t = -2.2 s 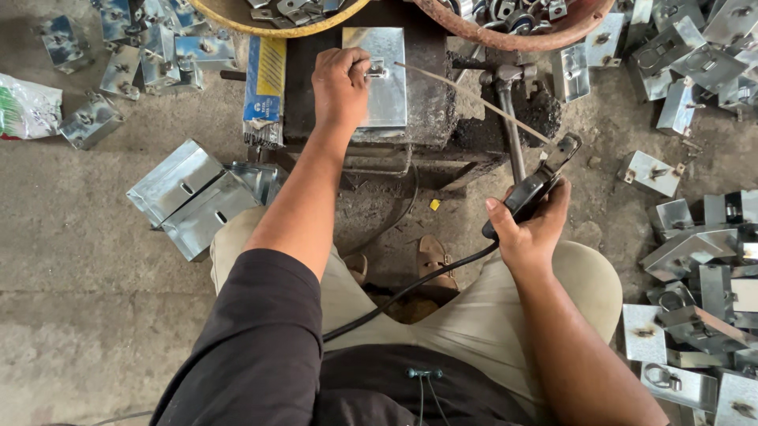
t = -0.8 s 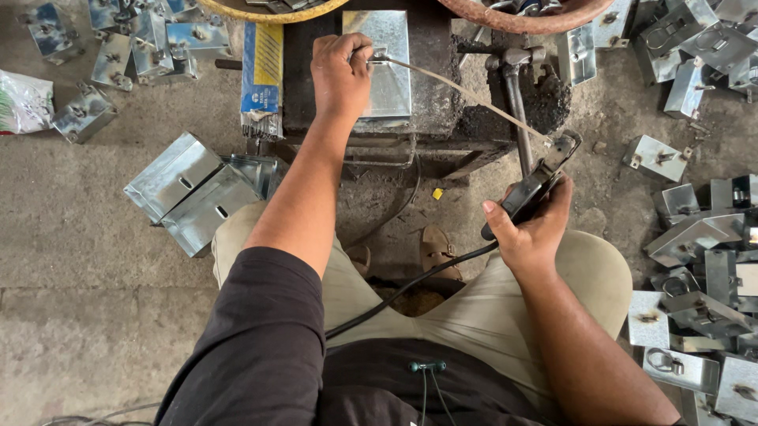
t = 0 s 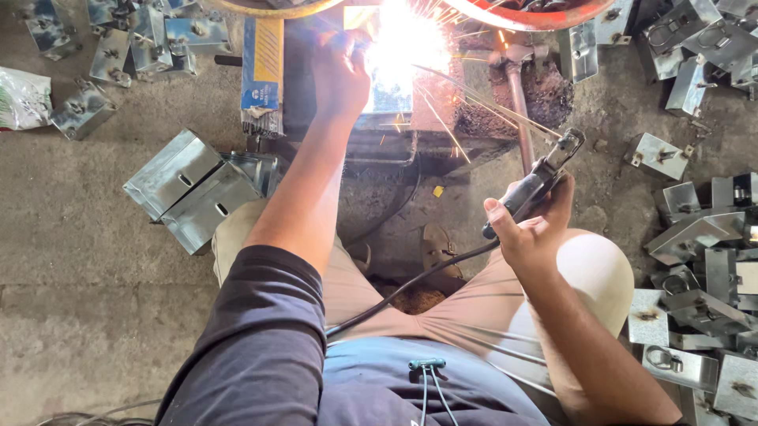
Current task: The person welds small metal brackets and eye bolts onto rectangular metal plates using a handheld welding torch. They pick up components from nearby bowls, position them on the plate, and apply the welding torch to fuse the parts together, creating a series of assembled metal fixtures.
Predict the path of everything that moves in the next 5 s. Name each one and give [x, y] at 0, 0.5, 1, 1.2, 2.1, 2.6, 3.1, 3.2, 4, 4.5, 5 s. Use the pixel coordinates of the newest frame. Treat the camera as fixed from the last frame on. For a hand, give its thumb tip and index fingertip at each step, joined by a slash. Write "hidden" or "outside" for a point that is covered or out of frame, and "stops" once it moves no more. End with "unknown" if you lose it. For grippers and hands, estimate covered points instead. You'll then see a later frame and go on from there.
black welding electrode holder with rod: [532, 187] [531, 188] [530, 186] [542, 188] [568, 193] [580, 193] [583, 194] [584, 195] [561, 190] [553, 190] [564, 183]
rectangular metal plate with ring bolt: [381, 63] [381, 63] [380, 62] [380, 61] [374, 72] [370, 55] [407, 80] [409, 79] [378, 90] [383, 84] [383, 80]
left hand: [359, 54]/[363, 44] [362, 48]/[366, 41] [361, 51]/[357, 40] [362, 46]/[364, 38] [391, 117]/[319, 91] [360, 97]/[329, 89] [356, 133]/[429, 139] [352, 132]/[422, 133] [323, 139]/[318, 56] [327, 131]/[322, 52] [329, 128]/[319, 46]
right hand: [492, 203]/[533, 180] [489, 204]/[534, 173] [489, 202]/[532, 167] [501, 198]/[547, 167] [596, 181]/[579, 170] [615, 180]/[593, 168] [613, 179]/[592, 169] [614, 180]/[594, 168] [525, 212]/[575, 170] [515, 218]/[560, 173] [533, 203]/[554, 172]

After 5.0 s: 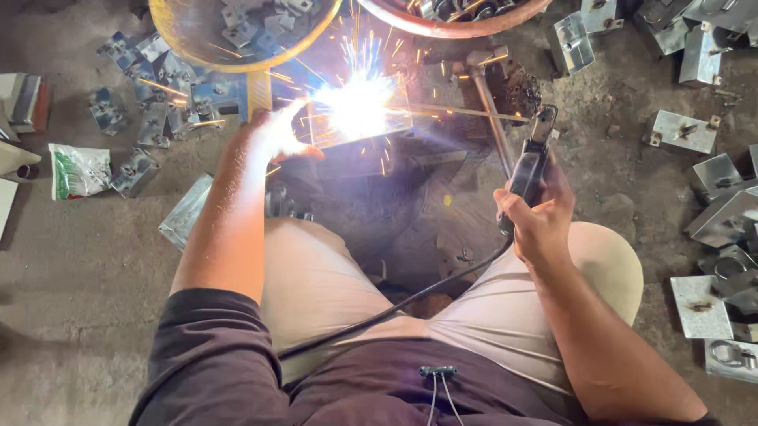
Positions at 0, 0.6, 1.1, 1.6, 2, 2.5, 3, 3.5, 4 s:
black welding electrode holder with rod: [527, 172] [521, 170] [523, 170] [526, 181] [321, 287] [364, 241] [367, 244] [368, 242] [371, 239]
left hand: [319, 162]/[302, 95] [318, 163]/[306, 96] [321, 162]/[306, 99] [426, 223]/[416, 185] [440, 242]/[439, 209] [443, 229]/[442, 193] [446, 221]/[444, 187] stops
right hand: [501, 195]/[517, 162] [495, 198]/[514, 162] [500, 195]/[517, 161] [509, 222]/[550, 156] [346, 311]/[329, 289] [319, 289]/[299, 266] [318, 292]/[294, 269] [322, 292]/[302, 267] [325, 289]/[311, 265]

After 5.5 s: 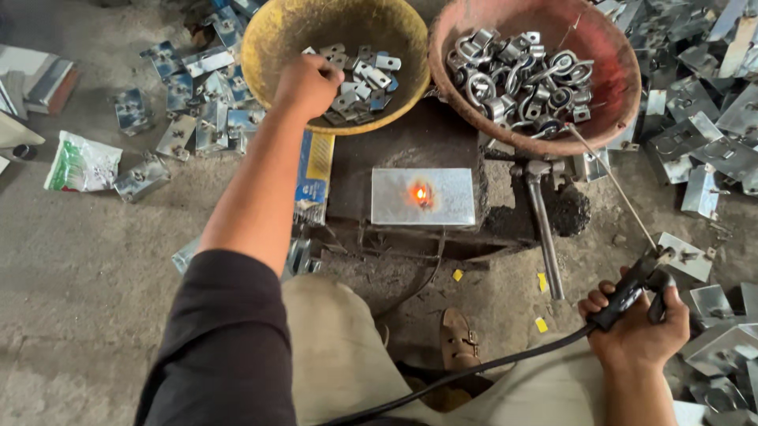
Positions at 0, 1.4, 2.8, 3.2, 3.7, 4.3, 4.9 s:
black welding electrode holder with rod: [628, 291] [621, 279] [616, 314] [531, 346] [520, 328] [524, 319] [532, 312]
left hand: [343, 79]/[333, 75] [373, 86]/[365, 63] [373, 206]/[369, 214] [366, 211]/[368, 213] [377, 212]/[378, 216] stops
right hand: [674, 290]/[623, 278] [660, 281]/[612, 262] [584, 328]/[624, 296] [478, 367]/[556, 321] [483, 353]/[544, 301] [489, 347]/[548, 296] [505, 331]/[547, 288]

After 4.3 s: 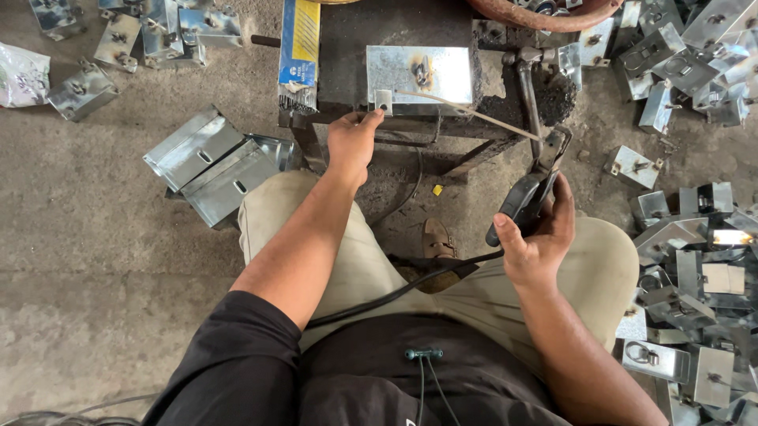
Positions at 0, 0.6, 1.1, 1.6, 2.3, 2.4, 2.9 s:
black welding electrode holder with rod: [529, 192] [536, 188] [536, 185] [534, 185] [535, 187] [534, 187] [546, 165]
right hand: [497, 217]/[552, 172] [511, 205]/[549, 168] [516, 201]/[548, 162] [511, 201]/[544, 163] [513, 202]/[543, 165] [513, 202]/[545, 165] [524, 205]/[570, 154]

